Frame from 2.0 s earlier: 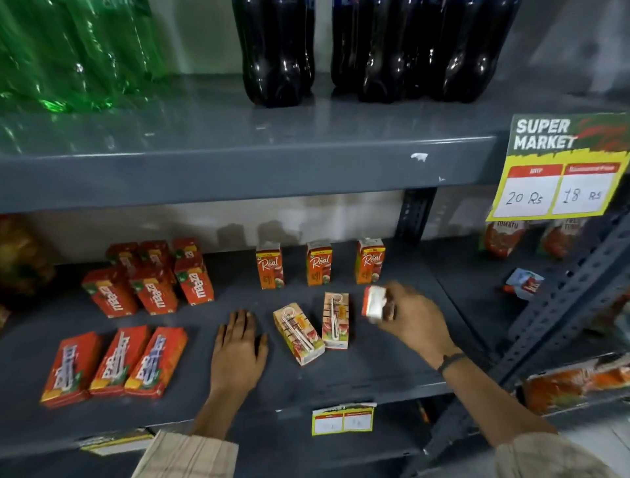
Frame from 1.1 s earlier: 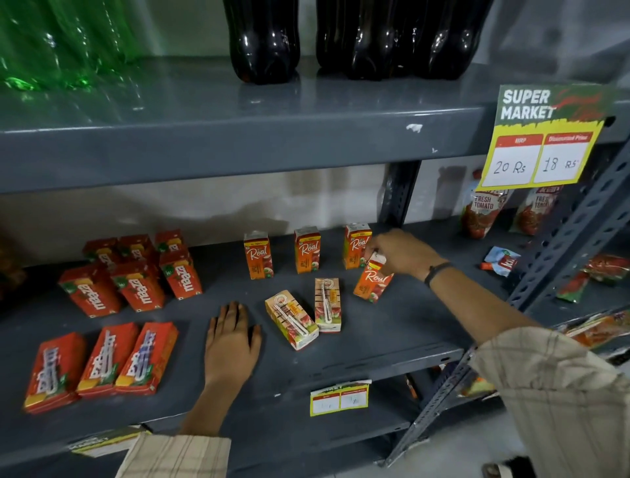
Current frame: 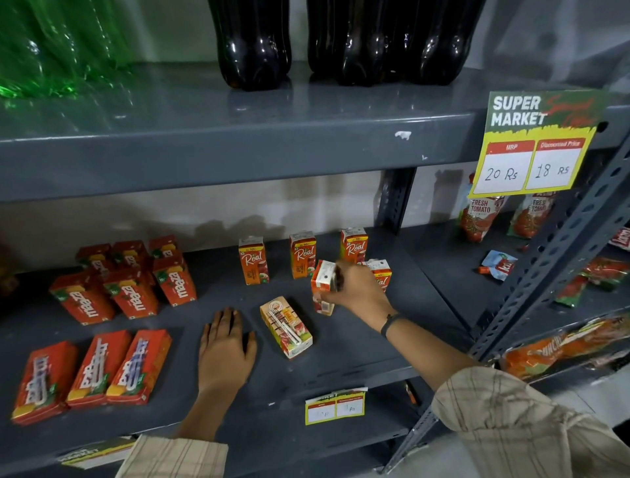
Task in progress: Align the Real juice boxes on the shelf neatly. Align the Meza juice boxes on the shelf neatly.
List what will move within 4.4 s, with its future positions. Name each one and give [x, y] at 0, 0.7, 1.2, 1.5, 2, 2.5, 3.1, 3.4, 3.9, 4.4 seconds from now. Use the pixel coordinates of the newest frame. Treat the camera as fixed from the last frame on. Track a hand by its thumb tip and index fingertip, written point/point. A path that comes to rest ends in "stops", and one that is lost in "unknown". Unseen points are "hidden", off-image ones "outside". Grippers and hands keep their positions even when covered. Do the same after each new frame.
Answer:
small Real juice box: [286, 327] [286, 327] [286, 327] [280, 325] [281, 300] [282, 309] [281, 301] [277, 297] stops
red Maaza juice box: [139, 366] [139, 366] [139, 366] [139, 366] [139, 366] [139, 366] [139, 366] [139, 366] [124, 381] [116, 343]
left hand: [249, 336]/[235, 318] [250, 333]/[234, 314] [250, 334]/[235, 316] [243, 335]/[234, 322] [241, 336]/[233, 319] [241, 334]/[234, 320] [243, 331]/[235, 316] [217, 317]/[209, 290] outside [16, 381]/[22, 360]
right hand: [319, 295]/[330, 273] [325, 280]/[318, 265] [324, 281]/[304, 263] [314, 342]/[286, 343] [273, 302]/[289, 286] [255, 286]/[289, 287] [288, 291]/[262, 281] [243, 289]/[228, 260] [125, 371]/[94, 372] [128, 357]/[131, 314]

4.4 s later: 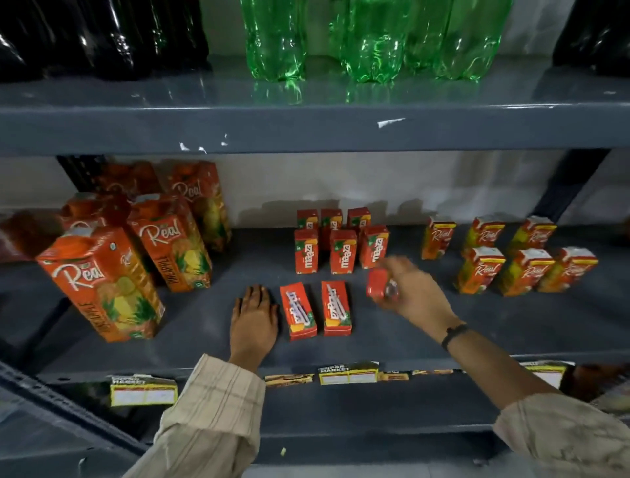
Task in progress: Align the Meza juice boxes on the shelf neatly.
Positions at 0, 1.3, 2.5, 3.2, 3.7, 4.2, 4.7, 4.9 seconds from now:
red Maaza juice box: [379, 285] [386, 281] [387, 273] stops
red Maaza juice box: [336, 307] [336, 307] [338, 282] [343, 281] [344, 272] stops
red Maaza juice box: [298, 310] [298, 310] [298, 310] [298, 310] [295, 304] [295, 284] [289, 280] [290, 279]
right hand: [376, 299]/[376, 265] [396, 276]/[372, 264] [322, 277]/[349, 254] [351, 266]/[328, 260] [317, 333]/[302, 334] [303, 268]/[305, 263] [287, 291]/[298, 274] [301, 319]/[299, 300]

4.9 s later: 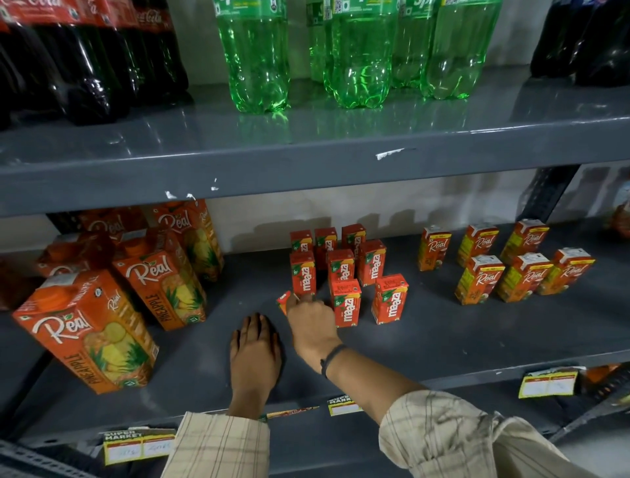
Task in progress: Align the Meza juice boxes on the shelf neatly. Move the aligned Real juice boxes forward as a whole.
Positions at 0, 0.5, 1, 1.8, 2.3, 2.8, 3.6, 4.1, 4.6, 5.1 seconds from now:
red Maaza juice box: [390, 299] [390, 299] [390, 299] [390, 299] [390, 299] [390, 299] [381, 308] [384, 345] stops
red Maaza juice box: [345, 303] [345, 303] [345, 303] [345, 303] [345, 303] [345, 303] [354, 313] [355, 353] stops
red Maaza juice box: [288, 306] [285, 321] [288, 308] [297, 319] [304, 313] [302, 309] [316, 317] [316, 354] [320, 357] [320, 357]
left hand: [272, 336]/[262, 330] [273, 335]/[262, 325] [272, 333]/[261, 321] [271, 336]/[262, 331] [273, 334]/[263, 325] [310, 338]/[279, 302] [340, 343]/[333, 315] [352, 381]/[324, 331] [449, 400]/[447, 384] [498, 309]/[454, 275]
right hand: [304, 348]/[301, 328] [294, 333]/[294, 302] [282, 315]/[293, 280] [294, 306]/[292, 289] [303, 306]/[291, 304] [400, 320]/[414, 282] [363, 342]/[357, 314] [362, 379]/[360, 329] [496, 348]/[495, 330] [581, 302]/[591, 271]

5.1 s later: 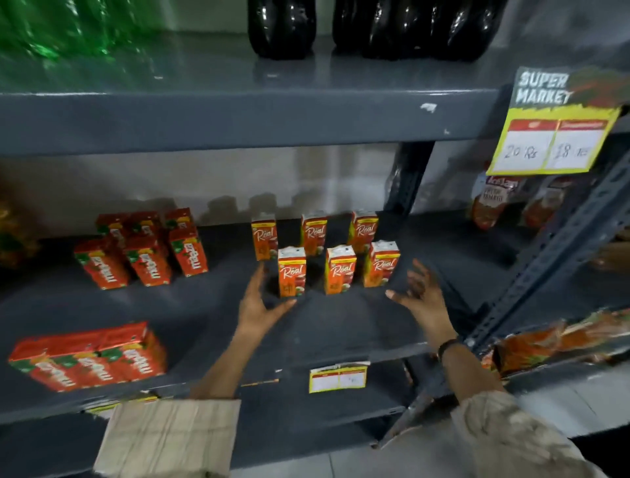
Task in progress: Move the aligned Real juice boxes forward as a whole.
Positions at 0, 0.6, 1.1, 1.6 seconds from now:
small Real juice box: [381, 264] [361, 266] [362, 292] [363, 308]
small Real juice box: [340, 270] [334, 268] [333, 296] [331, 313]
small Real juice box: [291, 272] [308, 267] [304, 295] [300, 315]
left hand: [298, 303]/[267, 266] [325, 291]/[308, 260] [324, 321]/[306, 282] [322, 342]/[299, 289]
right hand: [386, 295]/[408, 264] [346, 291]/[349, 262] [345, 319]/[343, 288] [342, 339]/[346, 289]

